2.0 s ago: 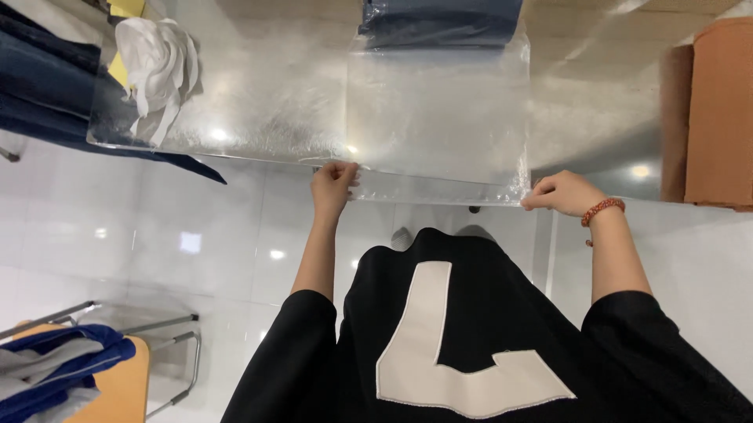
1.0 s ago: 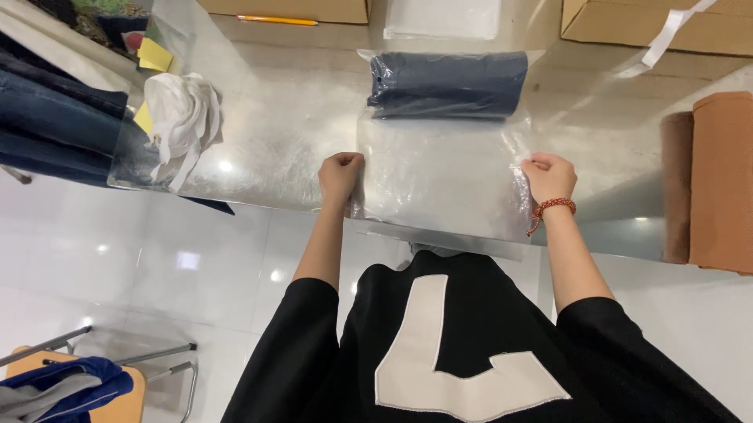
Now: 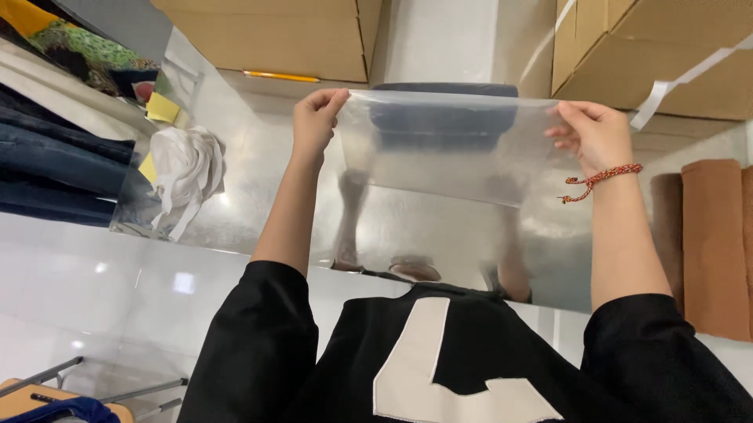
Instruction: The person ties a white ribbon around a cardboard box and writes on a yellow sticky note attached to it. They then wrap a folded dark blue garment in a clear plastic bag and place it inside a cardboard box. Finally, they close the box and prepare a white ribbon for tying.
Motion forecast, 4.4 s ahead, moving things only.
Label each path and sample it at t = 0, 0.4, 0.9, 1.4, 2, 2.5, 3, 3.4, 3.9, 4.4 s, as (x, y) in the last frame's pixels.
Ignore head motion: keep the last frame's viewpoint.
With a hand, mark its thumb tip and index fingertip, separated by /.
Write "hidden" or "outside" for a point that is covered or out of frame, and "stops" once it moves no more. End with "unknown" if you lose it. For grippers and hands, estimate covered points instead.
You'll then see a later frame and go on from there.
dark blue garment in clear plastic bag: (445, 123) (444, 103) (439, 167) (439, 209) (440, 226) (439, 226) (439, 226) (440, 226) (440, 223) (442, 220)
left hand: (346, 91)/(347, 99) (347, 62)/(346, 74) (349, 219)/(350, 226) (353, 263)/(346, 272) (412, 257)/(417, 251) (418, 268)/(422, 252) (402, 271)/(381, 242) (382, 266)/(359, 242) (353, 268)/(335, 267) (352, 249)/(349, 244)
right hand: (560, 106)/(555, 109) (567, 68)/(557, 75) (529, 226)/(526, 227) (516, 266)/(525, 267) (467, 257)/(464, 253) (434, 269)/(424, 257) (471, 276)/(473, 254) (516, 282)/(521, 256) (526, 274)/(538, 257) (522, 256)/(529, 253)

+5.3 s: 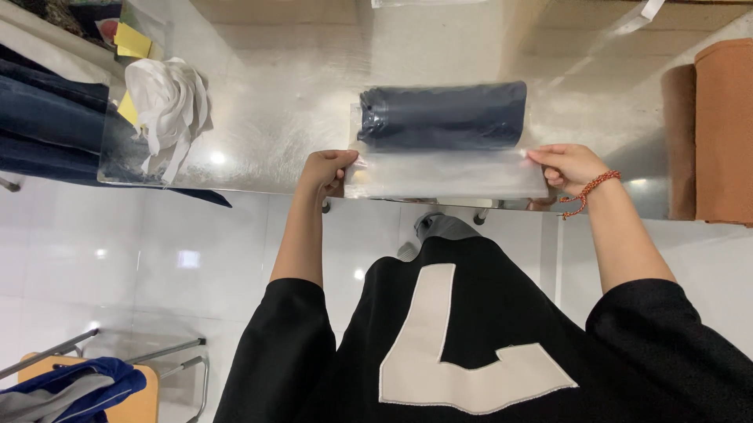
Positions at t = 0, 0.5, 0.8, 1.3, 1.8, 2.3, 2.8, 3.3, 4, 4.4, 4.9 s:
dark blue garment in clear plastic bag: (444, 132) (443, 67) (444, 34) (444, 98) (445, 122) (492, 137) (563, 121) stops
left hand: (354, 156)/(351, 157) (349, 75)/(345, 81) (344, 48)/(346, 54) (353, 132)/(356, 139) (351, 148)/(354, 153) (415, 125)/(399, 122) (472, 112)/(450, 107) (316, 86)/(319, 78) (260, 18)/(271, 7) (196, 69)/(211, 57) (128, 119)/(155, 113)
right hand: (529, 154)/(530, 151) (550, 72)/(547, 78) (556, 49)/(553, 53) (539, 129)/(538, 134) (535, 151)/(531, 153) (572, 180)/(573, 179) (634, 166)/(666, 151) (449, 50)/(450, 23) outside outside (427, 44)/(423, 56)

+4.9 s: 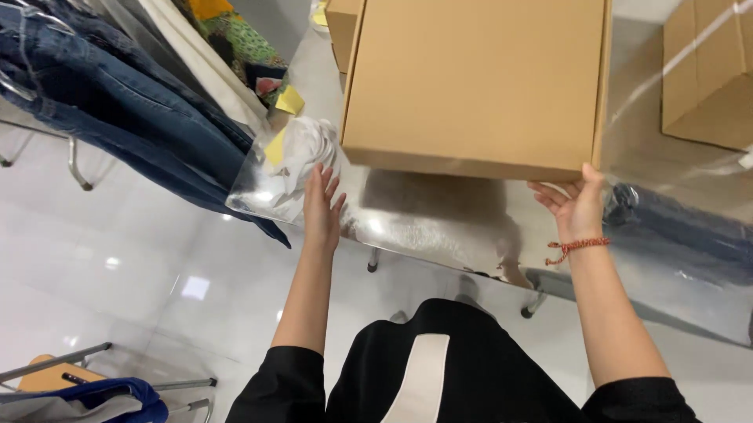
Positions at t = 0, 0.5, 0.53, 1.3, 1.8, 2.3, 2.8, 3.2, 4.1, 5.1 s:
dark blue garment in clear plastic bag: (680, 244) (680, 244) (680, 244) (680, 244) (680, 244) (680, 244) (680, 244) (680, 244) outside outside
brown cardboard box with hinged lid: (476, 80) (455, 177) (455, 178) (469, 190) (468, 158) (457, 163) stops
white ribbon: hidden (386, 153) (386, 153) (438, 215) hidden hidden hidden hidden hidden hidden
left hand: (315, 169)/(320, 166) (351, 209)/(347, 197) (352, 210)/(347, 196) (354, 199)/(362, 190) (369, 208)/(363, 181) (372, 206)/(358, 184) (424, 186)/(424, 162) (593, 206)/(591, 183) (674, 212)/(609, 212) (704, 213)/(639, 195)
right hand: (587, 161)/(561, 165) (567, 239)/(546, 247) (567, 238)/(546, 246) (587, 256)/(568, 260) (613, 73)/(583, 47) (493, 84)/(504, 75) (646, 216)/(639, 208) outside (752, 255)/(732, 255) outside

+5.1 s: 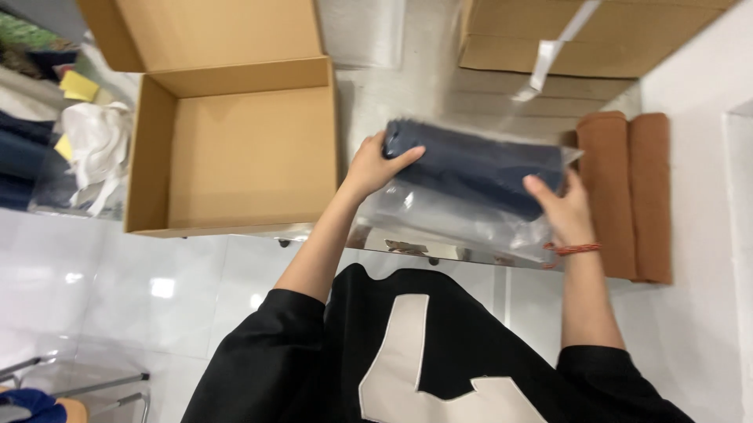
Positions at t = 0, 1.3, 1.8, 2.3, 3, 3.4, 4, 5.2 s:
dark blue garment in clear plastic bag: (471, 179) outside outside outside hidden hidden hidden hidden
brown cardboard box with hinged lid: (235, 143) (235, 143) (233, 143) (241, 111) (277, 130) (243, 139) (256, 144) (204, 103)
left hand: (427, 151)/(398, 140) (138, 141)/(131, 125) (129, 171)/(135, 151) (147, 142)/(149, 119) (171, 151)/(178, 152) (119, 148)/(157, 147) (173, 182)/(174, 173) (22, 151)/(69, 168)
right hand: (523, 175)/(547, 162) (298, 80)/(308, 65) outside (295, 28)/(318, 24) (360, 164)/(358, 156) (369, 212)/(355, 167) (346, 233)/(363, 179) (370, 101)/(359, 82)

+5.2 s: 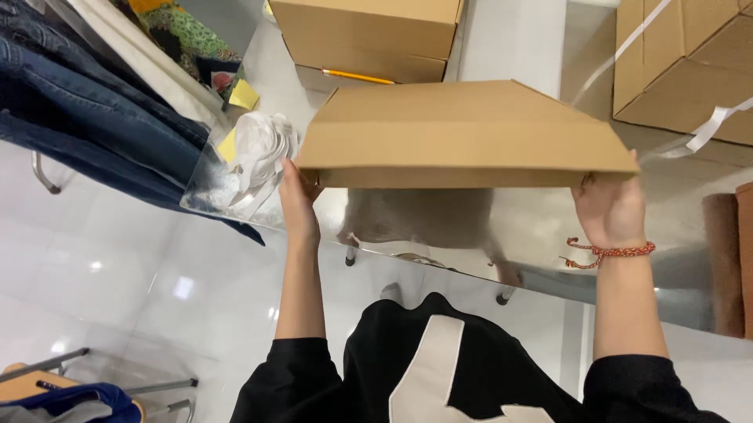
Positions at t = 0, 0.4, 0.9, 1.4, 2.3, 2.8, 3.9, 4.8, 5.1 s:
brown cardboard box with hinged lid: (459, 135) (458, 111) (451, 93) (452, 87) (439, 150) stops
left hand: (284, 160)/(309, 180) (279, 118)/(302, 91) (288, 93)/(298, 64) (293, 45)/(299, 13) (336, 155)/(334, 152) (323, 166)/(332, 174) (211, 171)/(206, 174) (370, 372)/(363, 353) (365, 378)/(366, 358)
right hand: (633, 153)/(601, 132) (634, 139)/(614, 100) (662, 126)/(637, 81) (688, 80)/(641, 50) (571, 157)/(557, 154) (345, 205)/(355, 185) (338, 213)/(346, 186) (421, 339)/(404, 322) (420, 328)/(400, 306)

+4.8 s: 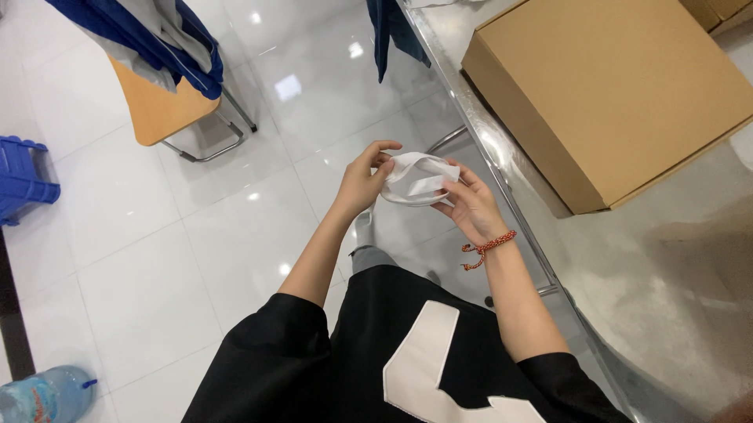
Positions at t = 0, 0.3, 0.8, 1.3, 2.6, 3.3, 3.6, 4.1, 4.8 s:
white ribbon: hidden (426, 184) (390, 160) (405, 190) (425, 167) (454, 170) (461, 170) (440, 174) (445, 163)
left hand: (388, 165)/(398, 148) (379, 169)/(393, 158) (323, 118)/(321, 139) (357, 161)/(345, 155) (362, 161)/(348, 125) (435, 173)/(434, 178) (430, 174)/(430, 175) (404, 162)/(404, 163) (394, 131)/(389, 143)
right hand: (444, 184)/(444, 163) (452, 176)/(454, 150) (447, 194)/(446, 185) (451, 181)/(443, 185) (458, 165)/(445, 157) (473, 144)/(500, 119) (529, 128)/(488, 144) (492, 150)/(475, 133) (492, 180)/(491, 192)

